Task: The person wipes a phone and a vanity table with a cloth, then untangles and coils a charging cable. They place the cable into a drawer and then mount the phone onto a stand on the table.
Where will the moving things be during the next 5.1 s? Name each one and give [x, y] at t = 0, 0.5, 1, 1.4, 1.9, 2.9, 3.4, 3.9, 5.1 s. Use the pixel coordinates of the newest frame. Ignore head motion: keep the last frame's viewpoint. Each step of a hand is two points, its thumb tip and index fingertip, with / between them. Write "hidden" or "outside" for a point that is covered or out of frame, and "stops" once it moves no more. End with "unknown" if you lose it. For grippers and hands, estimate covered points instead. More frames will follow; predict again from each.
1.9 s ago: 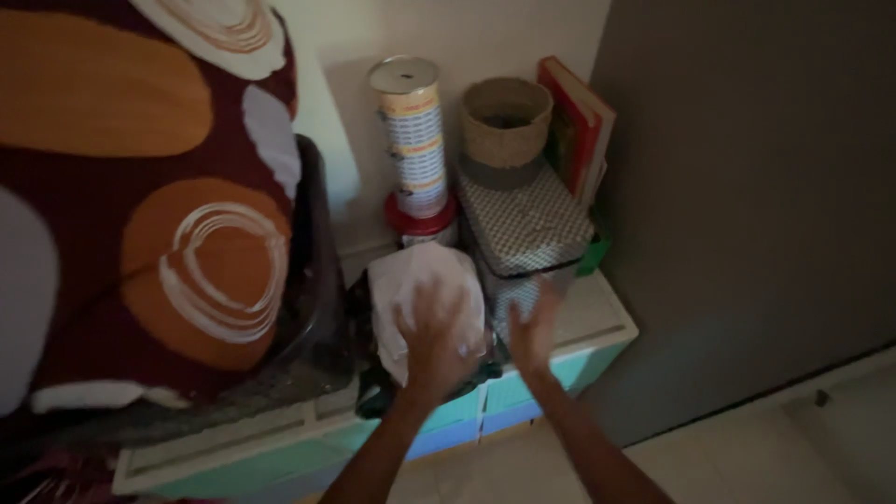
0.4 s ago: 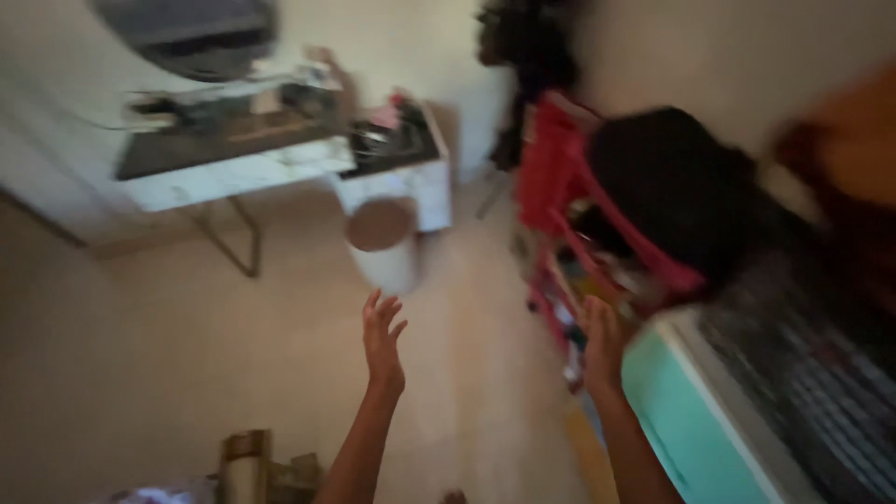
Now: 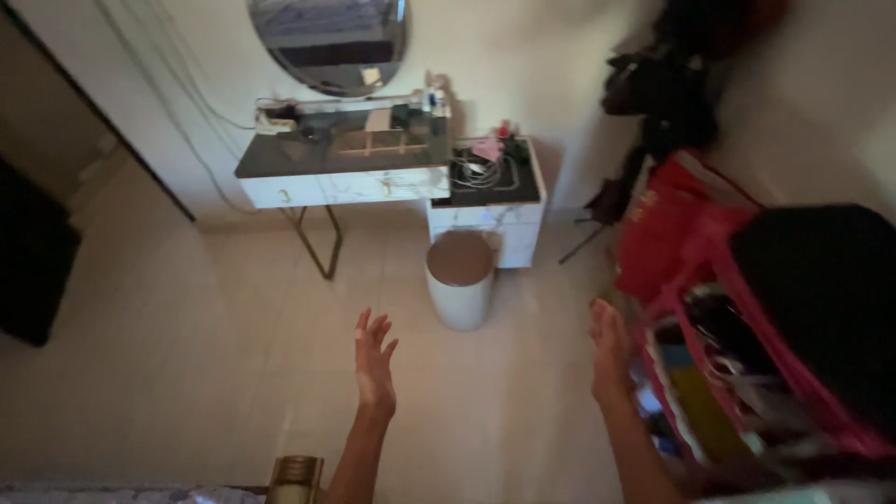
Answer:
white charger with cable: [473, 168] [473, 168] [473, 168] [473, 168] [473, 168] [469, 142] [457, 73] [431, 15] [411, 45]
left hand: [358, 334]/[369, 311] [351, 239]/[359, 226] [369, 156]/[372, 153] [364, 128]/[366, 132] [402, 77]/[401, 84] [426, 90]/[421, 93] [458, 74]/[455, 65] outside/[440, 9] [397, 4]/[402, 15]
right hand: [613, 315]/[600, 303] [541, 210]/[531, 206] [499, 149]/[496, 150] [476, 117]/[475, 124] [475, 129]/[481, 132] [464, 141]/[472, 138] [457, 73]/[454, 63] [443, 31]/[454, 14] [422, 8]/[426, 18]

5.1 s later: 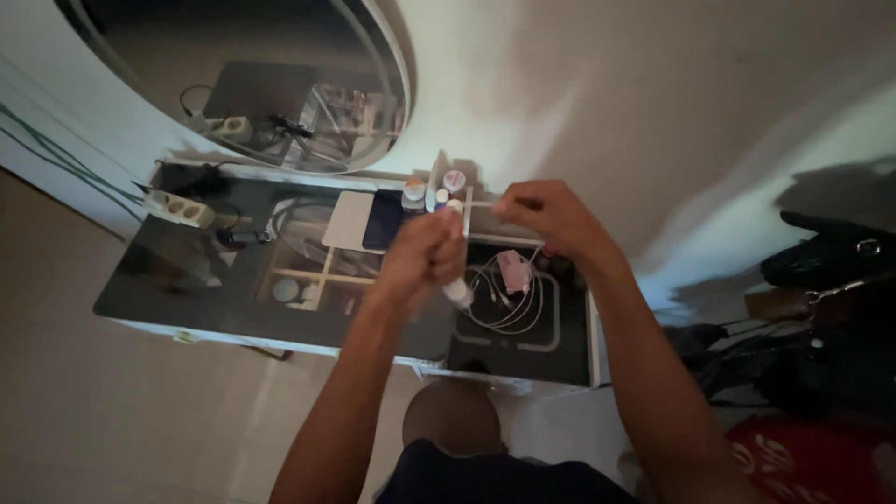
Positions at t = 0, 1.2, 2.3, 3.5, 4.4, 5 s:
white charger with cable: [458, 290] [441, 267] [425, 273] [437, 303] [438, 298] [442, 296]
left hand: [444, 209]/[451, 236] [421, 212]/[468, 260] [400, 222]/[447, 267] [357, 226]/[447, 271] [378, 236]/[438, 292] [416, 244]/[418, 299]
right hand: [497, 205]/[501, 218] [458, 290]/[467, 298] [444, 235]/[451, 250] [454, 238]/[453, 249] [467, 254]/[465, 271] [450, 274]/[446, 268]

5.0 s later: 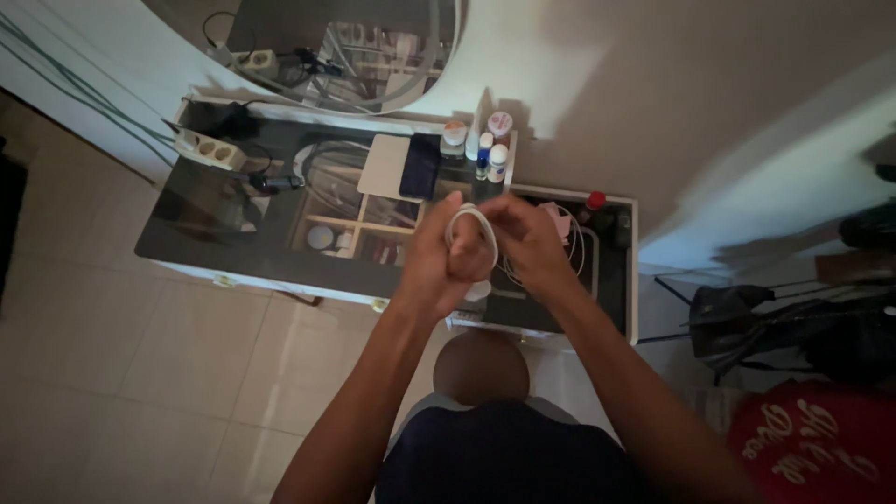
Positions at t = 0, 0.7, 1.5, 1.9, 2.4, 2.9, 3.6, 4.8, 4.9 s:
white charger with cable: [473, 252] [475, 279] [459, 208] [453, 237] [447, 209] [451, 208] [455, 227] [470, 219] [476, 215]
left hand: [448, 194]/[448, 254] [483, 204]/[491, 242] [445, 176]/[455, 185] [442, 183]/[453, 179] [450, 186]/[454, 184] [462, 196]/[462, 199] [437, 185]/[443, 203] [452, 195]/[457, 208] [460, 194]/[462, 202]
right hand: [482, 228]/[478, 222] [504, 231]/[502, 215] [480, 204]/[482, 203] [482, 203]/[483, 190] [469, 223]/[458, 214] [462, 217]/[456, 201] [478, 212]/[478, 204] [474, 240]/[479, 201] [483, 232]/[488, 199]

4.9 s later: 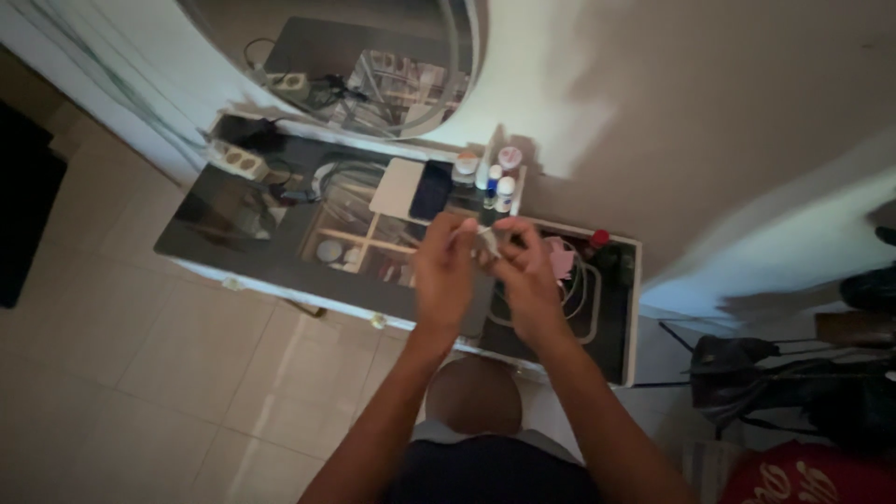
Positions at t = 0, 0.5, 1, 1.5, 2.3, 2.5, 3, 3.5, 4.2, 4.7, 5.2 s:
white charger with cable: [486, 244] [468, 238] [495, 287] [505, 284] [605, 297] [617, 290] [611, 299] stops
red-capped bottle: [598, 241] [598, 241] [598, 241] [598, 241] [598, 241] [598, 241] [598, 241] [598, 241] [541, 222] [482, 202] [460, 176]
small dark bottle: [608, 259] [608, 259] [608, 259] [608, 259] [608, 259] [608, 259] [608, 259] [596, 261] [602, 250] [508, 241] [483, 220]
left hand: [472, 223]/[474, 230] [456, 213]/[452, 223] [474, 245]/[479, 266] [482, 264]/[494, 267] [572, 284]/[569, 284] [587, 317]/[571, 295] [545, 312]/[535, 308] [594, 266]/[587, 244] [584, 250]/[590, 234] [488, 215]/[478, 200] [466, 197]/[468, 174]
right hand: [493, 260]/[499, 228] [491, 266]/[496, 251] [482, 264]/[459, 264] [496, 267]/[473, 250] [588, 298]/[597, 292] [605, 295]/[620, 286] [607, 268]/[635, 257] [588, 262]/[606, 251] [599, 253]/[613, 250] [502, 243]/[511, 231] [471, 225]/[480, 216]

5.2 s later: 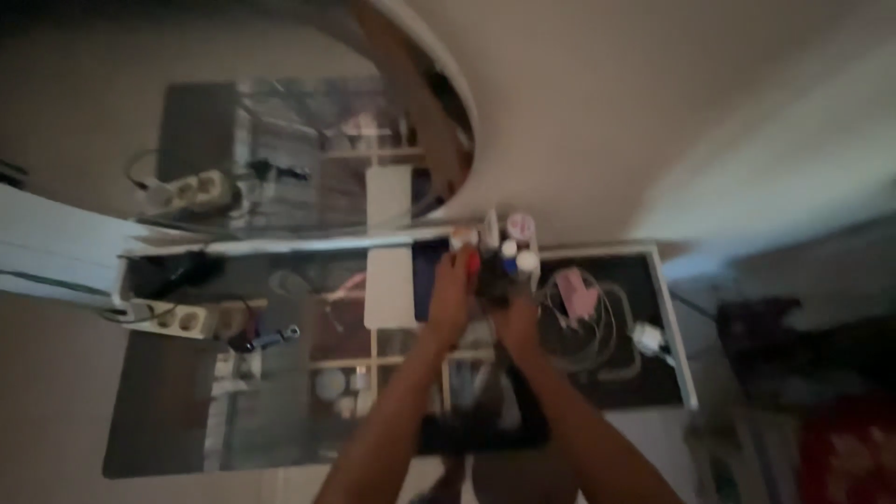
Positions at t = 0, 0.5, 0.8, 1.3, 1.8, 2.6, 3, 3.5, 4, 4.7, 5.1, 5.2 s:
red-capped bottle: [470, 263] [476, 245] [486, 253] stops
small dark bottle: [491, 283] [493, 277] [486, 279] [473, 279] [467, 276] [438, 258] [424, 256] [430, 253] [431, 251] [420, 242] stops
dark round-capped bottle: hidden hidden hidden hidden hidden [456, 287] [451, 278] [445, 239] [445, 236] [436, 226] [437, 239] [437, 239]
dark blue phone: [427, 277] [427, 277] [431, 250] [437, 275] [393, 289] [355, 294] stops
beige cleaning cloth: [389, 287] [389, 287] [389, 287] [394, 269] [354, 290] [311, 306] stops
left hand: [472, 272]/[470, 244] [473, 267]/[471, 234] [450, 276]/[440, 251] [399, 274]/[368, 272] [340, 290]/[336, 282] [450, 270]/[425, 240] [437, 263]/[409, 238] [438, 261]/[420, 234] [436, 259]/[420, 236] [438, 260]/[408, 229] [437, 259]/[419, 260] [436, 264]/[421, 259]
right hand: [485, 299]/[490, 284] [486, 293]/[503, 273] [479, 293]/[492, 287] [470, 297]/[483, 285] [461, 295]/[470, 288] [438, 301]/[445, 296] [437, 286]/[456, 266] [442, 258]/[458, 227] [440, 251]/[461, 232] [439, 240]/[433, 219] [446, 259]/[443, 254] [446, 268]/[444, 267]

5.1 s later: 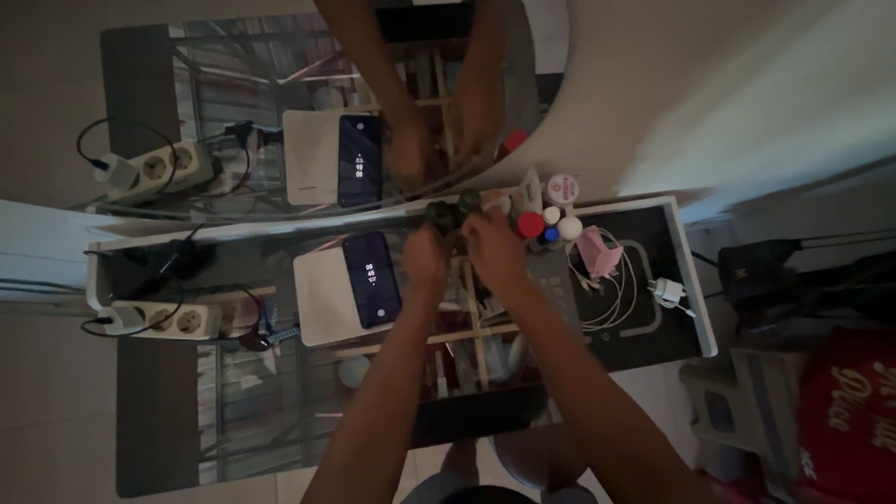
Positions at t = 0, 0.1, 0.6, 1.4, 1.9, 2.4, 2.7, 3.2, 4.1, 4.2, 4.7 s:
small dark bottle: [442, 217] [443, 219] [441, 220] [453, 232] stops
dark blue phone: [372, 279] [372, 279] [372, 279] [371, 283] [403, 278] [423, 288] [417, 284] [441, 306] stops
beige cleaning cloth: [323, 295] [323, 295] [323, 295] [324, 295] [357, 274] [354, 298] [361, 293] [381, 295] [361, 337] [354, 339] [377, 267]
dark wristwatch: [266, 339] [266, 339] [266, 339] [266, 339] [266, 339] [266, 339] [266, 339] [266, 339] [253, 368] [249, 384] [214, 370]
left hand: [458, 235]/[438, 235] [458, 240]/[440, 235] [452, 238]/[436, 216] [323, 310]/[301, 299] [346, 271]/[339, 253] [319, 302]/[316, 290] [337, 285]/[337, 273] [351, 295]/[357, 279] [244, 370]/[240, 348] [234, 381]/[223, 345] [190, 337]/[172, 319]
right hand: [473, 236]/[469, 231] [472, 245]/[469, 244] [478, 263]/[483, 231] [349, 327]/[379, 265] [374, 318]/[425, 260] [392, 330]/[448, 277] [388, 330]/[437, 271] [431, 275]/[402, 273] [375, 330]/[366, 295] [375, 335]/[362, 297] [369, 268]/[386, 242]

